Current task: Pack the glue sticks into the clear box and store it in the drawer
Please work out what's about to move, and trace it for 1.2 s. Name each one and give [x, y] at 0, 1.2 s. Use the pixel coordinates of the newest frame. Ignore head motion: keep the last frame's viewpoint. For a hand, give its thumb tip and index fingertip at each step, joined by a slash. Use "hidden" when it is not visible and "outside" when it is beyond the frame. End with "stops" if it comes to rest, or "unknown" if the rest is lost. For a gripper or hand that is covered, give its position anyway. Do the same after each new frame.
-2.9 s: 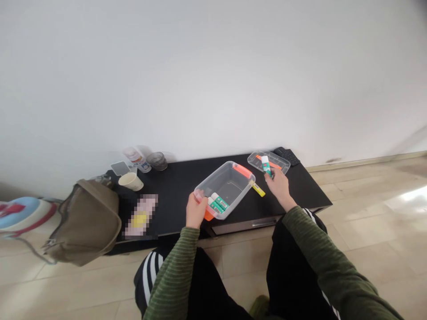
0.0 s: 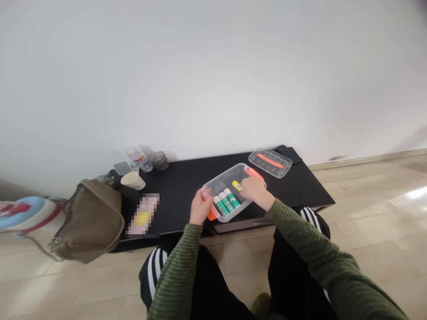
yellow glue stick: [238, 187] [251, 193]
left hand: [211, 198]/[209, 187] [219, 190]/[216, 183]
right hand: [242, 192]/[243, 190] [278, 178]/[276, 180]

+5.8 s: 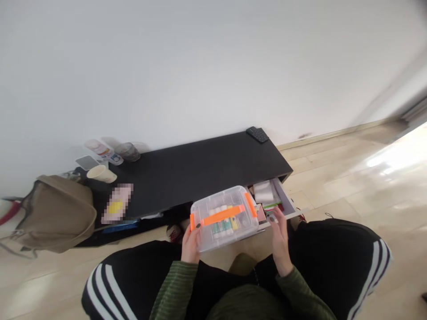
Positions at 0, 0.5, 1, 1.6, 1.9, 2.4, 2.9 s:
clear plastic box with orange latches: [223, 220] [222, 219] [221, 216] [212, 200] [212, 200] hidden hidden
clear lid with orange handle: [223, 215] [222, 214] [221, 214] [214, 199] [214, 199] hidden hidden
white drawer with metal handle: [263, 227] [250, 237] [250, 237] [245, 226] [241, 206] [236, 196] [234, 195]
left hand: [200, 226]/[198, 219] [209, 224]/[207, 219] unknown
right hand: [270, 220]/[274, 209] [243, 218]/[241, 209] [241, 221]/[240, 215] [238, 229]/[238, 237] [233, 217]/[230, 215] [229, 209]/[225, 203] [248, 183]/[245, 162]

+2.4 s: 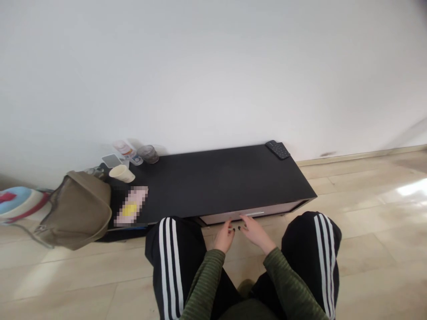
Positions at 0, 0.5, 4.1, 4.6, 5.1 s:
white drawer with metal handle: [250, 214] [250, 216] [250, 216] [253, 224] [256, 231]
left hand: [233, 233]/[235, 225] [211, 224]/[207, 194] [207, 241]/[212, 235] [229, 250]/[235, 245] [229, 244]/[232, 229]
right hand: [242, 229]/[238, 221] [275, 214]/[271, 187] [248, 213]/[251, 214] unknown

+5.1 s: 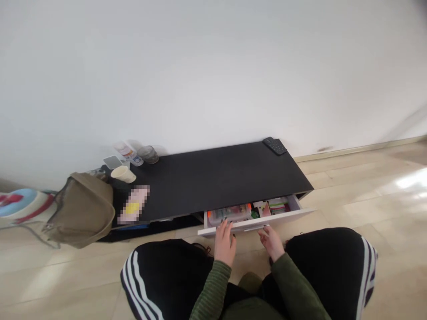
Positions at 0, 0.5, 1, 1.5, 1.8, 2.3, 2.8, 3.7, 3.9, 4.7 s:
clear plastic box with orange latches: [229, 214] [230, 228] [261, 226] [262, 200] [244, 181] [236, 178] stops
clear lid with orange handle: [229, 212] [230, 226] [259, 223] [261, 195] [244, 175] [236, 172] stops
white drawer with metal handle: [255, 223] [258, 251] [258, 251] [253, 223] [249, 208] stops
left hand: [229, 237]/[232, 223] [235, 254]/[240, 243] [245, 272]/[251, 262] [240, 229]/[241, 217] [209, 211]/[209, 219] [163, 232]/[165, 229] [174, 224]/[174, 223] [196, 186]/[196, 189] [208, 166]/[207, 172] [207, 170]/[211, 179]
right hand: [263, 224]/[265, 224] [247, 222]/[249, 219] [271, 216]/[278, 212] [288, 191]/[291, 190] [267, 174]/[271, 175] [265, 165]/[264, 168] [286, 208]/[284, 203] [278, 179]/[274, 176] [260, 164]/[262, 169] [264, 160]/[260, 160]

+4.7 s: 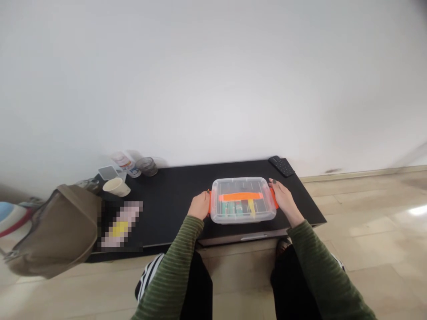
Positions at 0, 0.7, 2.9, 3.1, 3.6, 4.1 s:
clear plastic box with orange latches: [243, 202] [236, 202] [203, 189] stops
clear lid with orange handle: [242, 196] [247, 190] [260, 176] stops
green and white glue stick: [239, 208] hidden [239, 189] [237, 201] [242, 195] [252, 191]
green and white glue stick: [232, 208] hidden [236, 198] [237, 211] [244, 204] [250, 197]
pair of white glue stick caps: hidden hidden [234, 190] [230, 201] [232, 194] [242, 202]
left hand: [208, 192]/[213, 202] [201, 196]/[207, 191] [210, 197]/[215, 189] [231, 201]/[230, 193] [235, 196]/[231, 195] [242, 207]/[240, 200]
right hand: [272, 185]/[267, 183] [277, 177]/[274, 174] [238, 203]/[238, 188] [237, 213]/[235, 198] [247, 206]/[247, 196] [248, 199]/[255, 192]

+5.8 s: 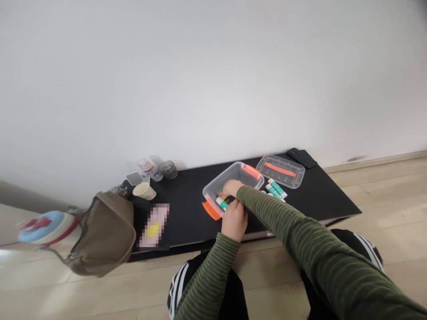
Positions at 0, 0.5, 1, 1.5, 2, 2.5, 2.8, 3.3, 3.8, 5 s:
green and white glue stick: [223, 204] [223, 204] [229, 200] [255, 182] [279, 201] [292, 182] [285, 187] [286, 193] stops
yellow glue stick: hidden hidden [228, 194] [252, 172] [268, 191] [294, 181] [285, 182] stops
yellow and white glue stick caps: hidden hidden [227, 197] [248, 176] [263, 192] [268, 202] [263, 203] [260, 203] [257, 200] [262, 198]
left hand: [242, 211]/[246, 206] [244, 210]/[248, 205] [242, 209]/[247, 208] [237, 194]/[238, 181] [265, 192]/[261, 191] [272, 204]/[263, 200] [266, 205]/[260, 199] [260, 207]/[256, 199] [255, 204]/[258, 194] [259, 187]/[261, 207]

